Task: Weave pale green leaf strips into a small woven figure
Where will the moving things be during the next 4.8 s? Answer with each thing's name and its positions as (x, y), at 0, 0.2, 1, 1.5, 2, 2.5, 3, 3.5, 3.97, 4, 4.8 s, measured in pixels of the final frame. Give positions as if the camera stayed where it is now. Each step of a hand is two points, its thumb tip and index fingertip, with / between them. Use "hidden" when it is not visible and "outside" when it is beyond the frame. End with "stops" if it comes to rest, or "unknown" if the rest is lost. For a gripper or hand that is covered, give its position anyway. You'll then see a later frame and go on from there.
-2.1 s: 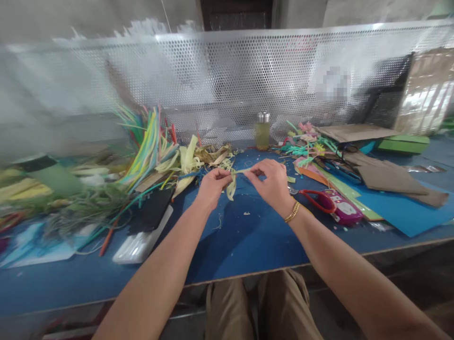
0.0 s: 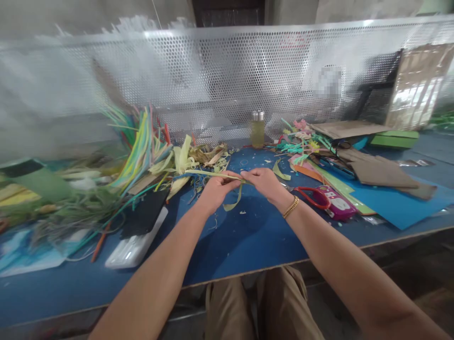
pale green leaf strip weaving: (239, 178) (238, 176) (238, 184) (235, 177) (235, 176) (232, 178) (231, 175) (237, 183) (240, 189) stops
left hand: (243, 183)/(242, 181) (242, 180)/(241, 179) (242, 186)/(237, 188) (236, 175)/(234, 178) (239, 181)/(231, 179) (236, 182)/(230, 182) (234, 180)/(231, 175) (242, 188)/(239, 188) (245, 193)/(240, 194) (245, 194)/(240, 194) (247, 195)/(241, 197)
right hand: (241, 173)/(247, 184) (241, 173)/(244, 175) (239, 174)/(243, 178) (243, 171)/(243, 177) (240, 178)/(240, 181) (243, 178)/(243, 181) (244, 177)/(244, 180) (237, 178)/(236, 179) (238, 178)/(242, 180) stops

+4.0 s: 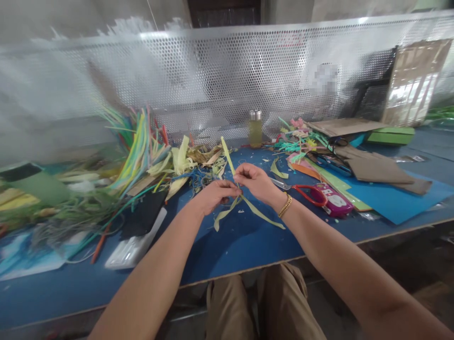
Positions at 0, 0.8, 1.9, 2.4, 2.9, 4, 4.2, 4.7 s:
pale green leaf strip weaving: (238, 188) (239, 191) (232, 173) (230, 175) (233, 173) (232, 179) stops
left hand: (243, 193)/(238, 193) (244, 194)/(239, 196) (233, 175)/(232, 170) (231, 176)/(231, 172) (232, 176)/(231, 169) (231, 180)/(231, 177) (231, 180)/(231, 177) (235, 184)/(230, 178)

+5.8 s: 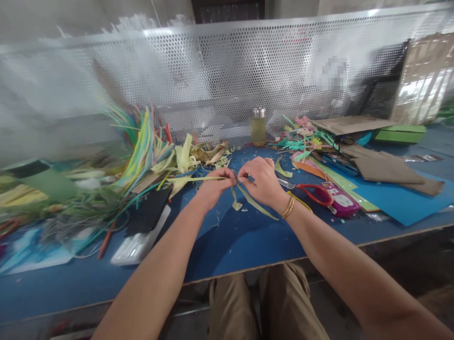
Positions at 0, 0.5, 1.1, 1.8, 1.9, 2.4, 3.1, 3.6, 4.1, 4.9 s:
pale green leaf strip weaving: (233, 180) (236, 176) (236, 176) (238, 176) (236, 176) (236, 174) (237, 173) (243, 184) (245, 184) (237, 179)
left hand: (238, 182)/(233, 181) (236, 176)/(233, 175) (238, 174)/(234, 176) (240, 179)/(238, 182) (237, 178)/(235, 182) (237, 175)/(231, 180) (239, 176)/(237, 173) (246, 188)/(244, 189) (249, 188)/(247, 189) (237, 175)/(236, 179)
right hand: (243, 177)/(242, 181) (241, 177)/(240, 177) (242, 178)/(241, 181) (241, 176)/(242, 174) (240, 178)/(241, 174) (241, 178)/(241, 173) (240, 177)/(242, 175) (237, 180)/(233, 179) (240, 175)/(240, 177) (238, 177)/(243, 184)

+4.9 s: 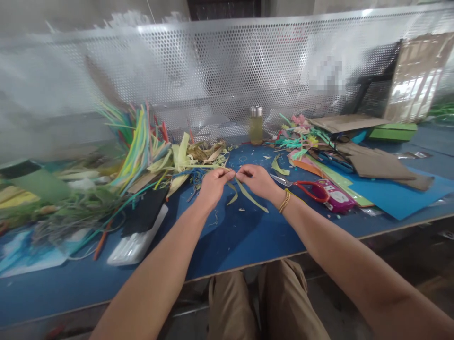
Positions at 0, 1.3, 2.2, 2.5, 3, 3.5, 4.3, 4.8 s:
pale green leaf strip weaving: (235, 177) (236, 172) (233, 174) (234, 173) (225, 169) (221, 165) (223, 171) (230, 170)
left hand: (235, 173)/(235, 177) (236, 173)/(235, 171) (234, 175)/(233, 172) (234, 175)/(233, 169) (224, 168)/(224, 163) (217, 163)/(220, 162) (225, 169)/(222, 169) (228, 170)/(232, 174)
right hand: (237, 175)/(241, 182) (239, 175)/(239, 177) (237, 177)/(238, 180) (254, 173)/(257, 171) (308, 215)/(305, 217) (310, 214)/(307, 216) (230, 173)/(227, 176) (237, 171)/(238, 175)

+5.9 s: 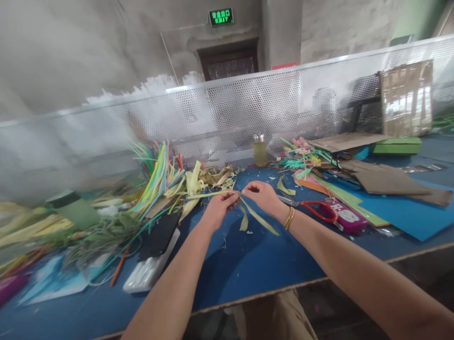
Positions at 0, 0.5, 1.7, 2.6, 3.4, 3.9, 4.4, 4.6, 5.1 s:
left hand: (241, 198)/(240, 198) (246, 203)/(245, 202) (242, 198)/(240, 195) (241, 201)/(236, 201) (238, 192)/(233, 191) (240, 194)/(236, 192) (238, 191)/(235, 193) (238, 191)/(236, 194) (241, 197)/(239, 197)
right hand: (243, 191)/(244, 195) (237, 192)/(238, 196) (243, 194)/(247, 201) (245, 197)/(245, 198) (237, 201)/(242, 201) (241, 198)/(241, 196) stops

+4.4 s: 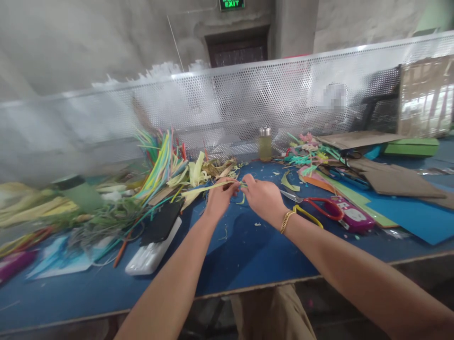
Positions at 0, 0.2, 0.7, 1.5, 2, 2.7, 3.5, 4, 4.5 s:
right hand: (244, 189)/(246, 186) (244, 187)/(246, 189) (245, 187)/(246, 191) (246, 186)/(245, 187) (246, 186)/(247, 190) (245, 184)/(247, 188) (247, 182)/(248, 184) (247, 182)/(249, 186) (247, 178)/(251, 183)

